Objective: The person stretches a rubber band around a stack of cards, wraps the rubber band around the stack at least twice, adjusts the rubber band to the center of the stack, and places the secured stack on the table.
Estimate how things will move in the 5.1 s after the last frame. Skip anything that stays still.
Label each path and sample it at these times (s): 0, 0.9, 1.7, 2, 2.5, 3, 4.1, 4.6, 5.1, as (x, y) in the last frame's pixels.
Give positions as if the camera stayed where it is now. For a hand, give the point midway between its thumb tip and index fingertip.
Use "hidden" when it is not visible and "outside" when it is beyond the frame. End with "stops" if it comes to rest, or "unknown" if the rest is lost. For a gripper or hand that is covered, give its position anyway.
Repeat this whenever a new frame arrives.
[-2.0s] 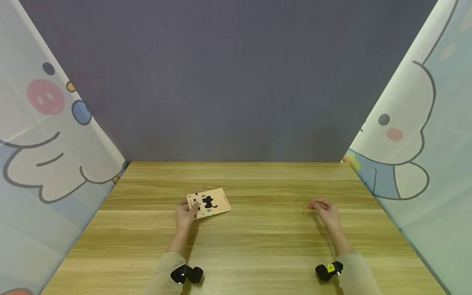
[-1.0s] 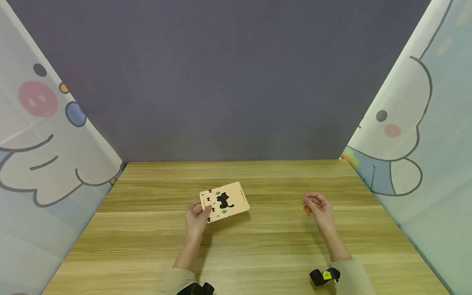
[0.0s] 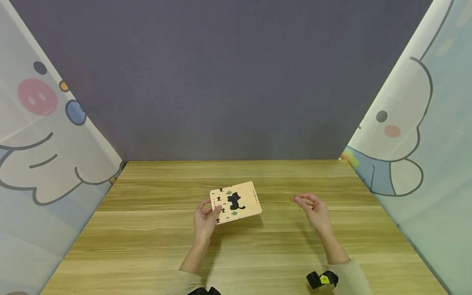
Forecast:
stack of cream cards with black cat print: (235, 202) (242, 201) (243, 200) (244, 200) (244, 199) (243, 198) (251, 201) (252, 205) (255, 210)
yellow rubber band: (299, 205) (296, 204) (291, 205) (289, 203) (287, 202) (286, 202) (273, 203) (273, 203) (276, 208)
left hand: (214, 207) (219, 201) (222, 199) (222, 199) (223, 198) (220, 197) (229, 201) (231, 203) (234, 208)
right hand: (299, 202) (300, 200) (292, 197) (290, 200) (285, 202) (283, 202) (272, 198) (272, 189) (273, 177)

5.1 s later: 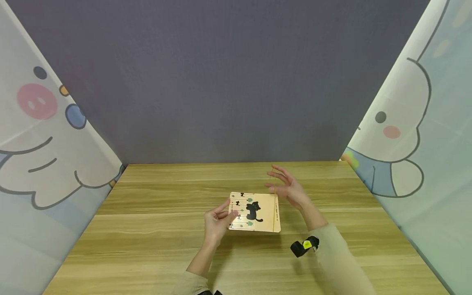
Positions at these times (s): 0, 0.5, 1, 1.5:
yellow rubber band: (275, 210) (276, 210) (278, 211) (280, 219)
right hand: (272, 179) (272, 170) (267, 174) (265, 188)

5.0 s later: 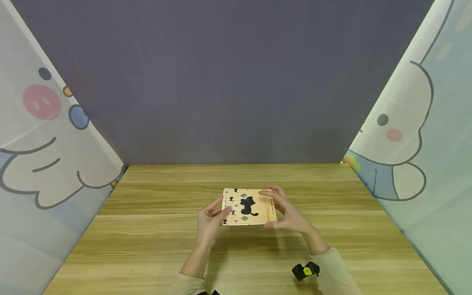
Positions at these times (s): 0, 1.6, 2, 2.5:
yellow rubber band: (268, 208) (263, 199) (263, 199) hidden

